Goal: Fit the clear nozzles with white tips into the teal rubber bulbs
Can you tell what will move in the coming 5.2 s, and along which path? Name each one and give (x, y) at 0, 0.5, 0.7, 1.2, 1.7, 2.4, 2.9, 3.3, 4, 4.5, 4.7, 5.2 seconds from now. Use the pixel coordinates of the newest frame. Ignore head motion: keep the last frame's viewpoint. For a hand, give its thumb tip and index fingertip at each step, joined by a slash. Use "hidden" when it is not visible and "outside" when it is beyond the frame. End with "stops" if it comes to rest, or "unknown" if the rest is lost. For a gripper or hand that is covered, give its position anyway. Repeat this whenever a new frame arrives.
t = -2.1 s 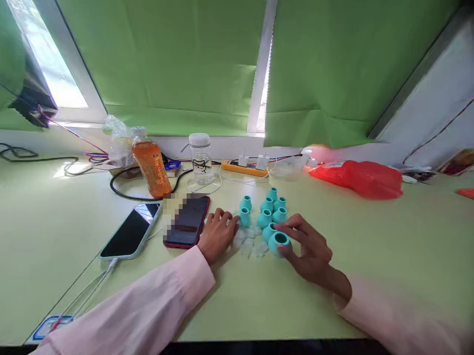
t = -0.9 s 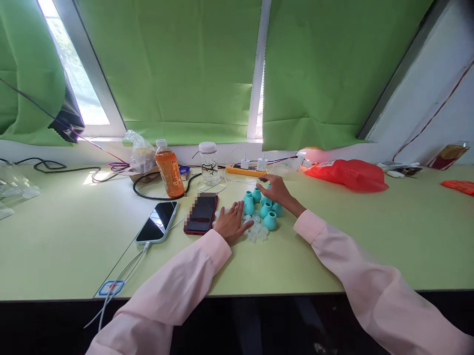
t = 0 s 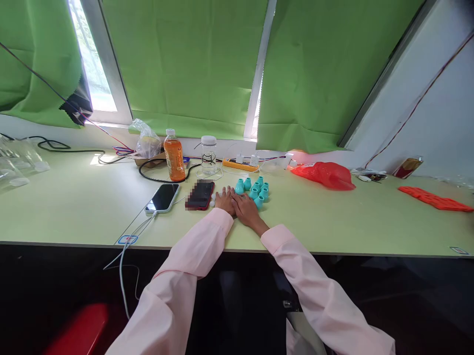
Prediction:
left hand: (236, 201)/(235, 189) (235, 201)/(236, 190) (237, 202)/(236, 195) (233, 199)/(232, 194) (230, 198)/(232, 192) (234, 200)/(233, 194) (234, 196)/(234, 190) (230, 195)/(228, 191) (224, 199)/(227, 198) (230, 211)/(233, 209) (231, 214)/(235, 213) (230, 210)/(235, 209)
right hand: (233, 201)/(230, 194) (232, 201)/(232, 192) (235, 198)/(233, 201) (234, 203)/(231, 196) (233, 203)/(231, 197) (232, 202)/(230, 196) (229, 205)/(229, 198) (229, 206)/(230, 200) (240, 204)/(235, 201) (242, 211)/(239, 208) (243, 212)/(238, 207) (245, 205)/(242, 206)

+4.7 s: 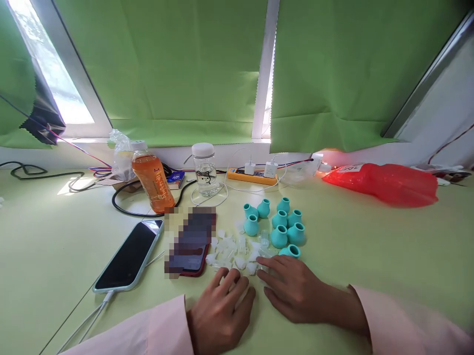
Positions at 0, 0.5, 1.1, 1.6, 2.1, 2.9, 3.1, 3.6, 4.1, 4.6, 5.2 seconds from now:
clear plastic nozzle: hidden hidden hidden hidden hidden (262, 279) (266, 269) (265, 279) (265, 278) (263, 283) (263, 286)
left hand: (247, 299)/(254, 293) (245, 286)/(252, 282) (252, 266)/(263, 263) (273, 258)/(267, 256) (253, 251)/(253, 250) (257, 243)/(256, 243) (259, 262)/(262, 259) (260, 280)/(264, 276) (256, 279)/(268, 273) (251, 282)/(270, 275) (249, 282)/(263, 275)
right hand: (269, 287)/(258, 275) (274, 280)/(267, 283) (278, 314)/(262, 315) (277, 316)/(267, 315) (277, 319)/(267, 315) (275, 294)/(271, 294) (273, 279)/(270, 266) (269, 289)/(265, 275) (268, 292)/(268, 276) stops

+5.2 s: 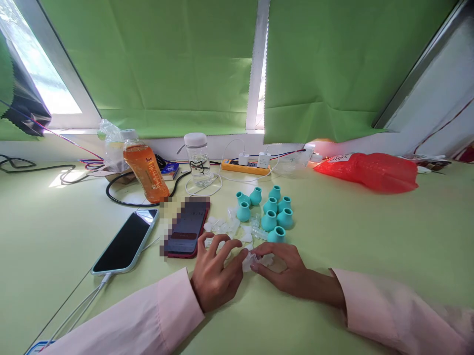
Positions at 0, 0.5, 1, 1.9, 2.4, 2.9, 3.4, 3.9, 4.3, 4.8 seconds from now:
teal rubber bulb: (277, 236) (277, 236) (277, 236) (277, 236) (277, 236) (277, 236) (277, 236) (277, 238) (278, 241) (278, 266)
clear plastic nozzle: (250, 262) (249, 264) (248, 263) (242, 263) (242, 263) (242, 263) (240, 254) (235, 246) (237, 252) (256, 261)
left hand: (237, 260)/(250, 253) (241, 269)/(254, 259) (244, 264)/(247, 256) (251, 273)/(250, 263) (251, 273)/(251, 264) (252, 275)/(254, 260) (246, 264)/(251, 246) (238, 253)/(245, 238) (241, 255)/(240, 247) (252, 269)/(259, 254)
right hand: (254, 266)/(256, 256) (253, 269)/(256, 261) (254, 272)/(254, 266) (256, 268)/(251, 264) (255, 269)/(250, 265) (255, 268)/(250, 265) (265, 260)/(269, 252) (269, 240)/(272, 231) (272, 244)/(272, 235) (269, 266)/(263, 253)

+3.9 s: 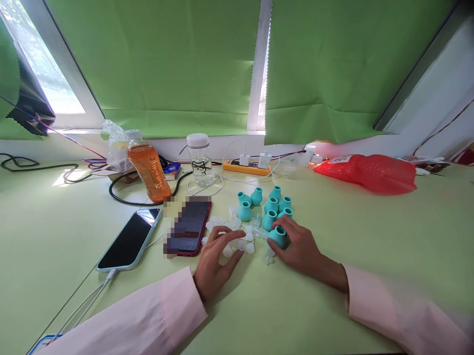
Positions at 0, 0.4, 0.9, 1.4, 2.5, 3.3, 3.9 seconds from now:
teal rubber bulb: (278, 237) (280, 239) (280, 262) (275, 263) (277, 267) (289, 254) (290, 254)
clear plastic nozzle: (237, 244) (239, 249) (258, 259) (257, 262) (260, 271) (266, 250) (266, 247)
left hand: (240, 251)/(246, 236) (243, 253)/(242, 245) (253, 266)/(261, 252) (253, 269)/(263, 257) (250, 274)/(265, 264) (249, 238)/(245, 238) (250, 243)/(254, 234)
right hand: (270, 239)/(273, 230) (273, 243)/(273, 233) (270, 263)/(265, 251) (277, 259)/(265, 255) (267, 273)/(263, 267) (274, 260)/(271, 247) (273, 258)/(272, 240)

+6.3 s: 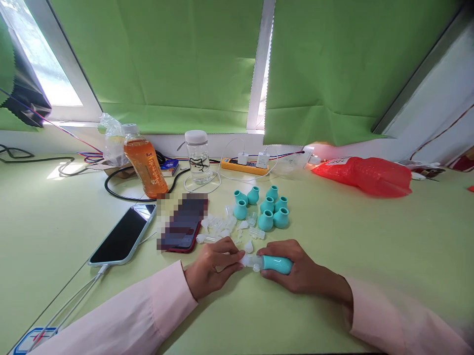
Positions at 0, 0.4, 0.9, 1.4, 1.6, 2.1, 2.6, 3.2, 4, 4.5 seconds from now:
teal rubber bulb: (277, 264) (277, 259) (276, 260) (301, 230) (317, 205) (303, 197) (298, 203) stops
clear plastic nozzle: (256, 262) (256, 260) (256, 259) (282, 222) (304, 194) (309, 186) (302, 194) stops
white nozzle tip: (246, 260) (247, 259) (246, 258) (270, 218) (297, 184) (312, 177) (305, 186) stops
clear plastic nozzle: hidden hidden hidden (263, 257) (263, 257) (263, 257) (263, 257) (263, 257) (262, 257) (252, 258)
left hand: (243, 264)/(254, 261) (245, 265)/(257, 260) (245, 266)/(255, 257) (239, 257)/(248, 234) (238, 255)/(246, 239) (231, 249)/(237, 241) (232, 247)/(232, 248) (237, 249)/(237, 250) (240, 254)/(245, 258) (242, 259)/(253, 259)
right hand: (264, 271)/(258, 260) (263, 272)/(259, 256) (262, 270)/(258, 254) (284, 231)/(282, 218) (301, 200)/(304, 192) (303, 190)/(307, 185) (293, 201)/(298, 194) (303, 197)/(319, 184) (265, 268)/(252, 252) (251, 261)/(243, 249)

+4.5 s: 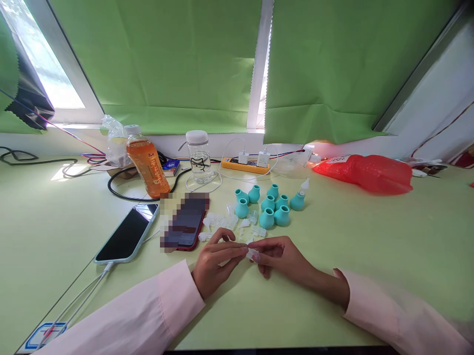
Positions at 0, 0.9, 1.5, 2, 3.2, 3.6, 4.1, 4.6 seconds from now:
teal rubber bulb: (267, 219) (267, 219) (267, 219) (267, 219) (267, 219) (266, 219) (272, 247) (274, 260)
clear plastic nozzle: (253, 254) (253, 257) (253, 258) (252, 259) (245, 249) (246, 250) (245, 248) (249, 253)
left hand: (244, 255)/(255, 254) (244, 252)/(255, 248) (248, 259)/(256, 251) (250, 264)/(256, 253) (241, 253)/(250, 240) (246, 259)/(246, 244) (244, 255)/(246, 239) (246, 260)/(251, 244)
right hand: (253, 257)/(244, 246) (254, 257)/(244, 253) (255, 253)/(249, 262) (256, 251)/(252, 267) (272, 234)/(267, 221) (267, 221)/(269, 213) (270, 256)/(264, 242) (267, 265)/(261, 252)

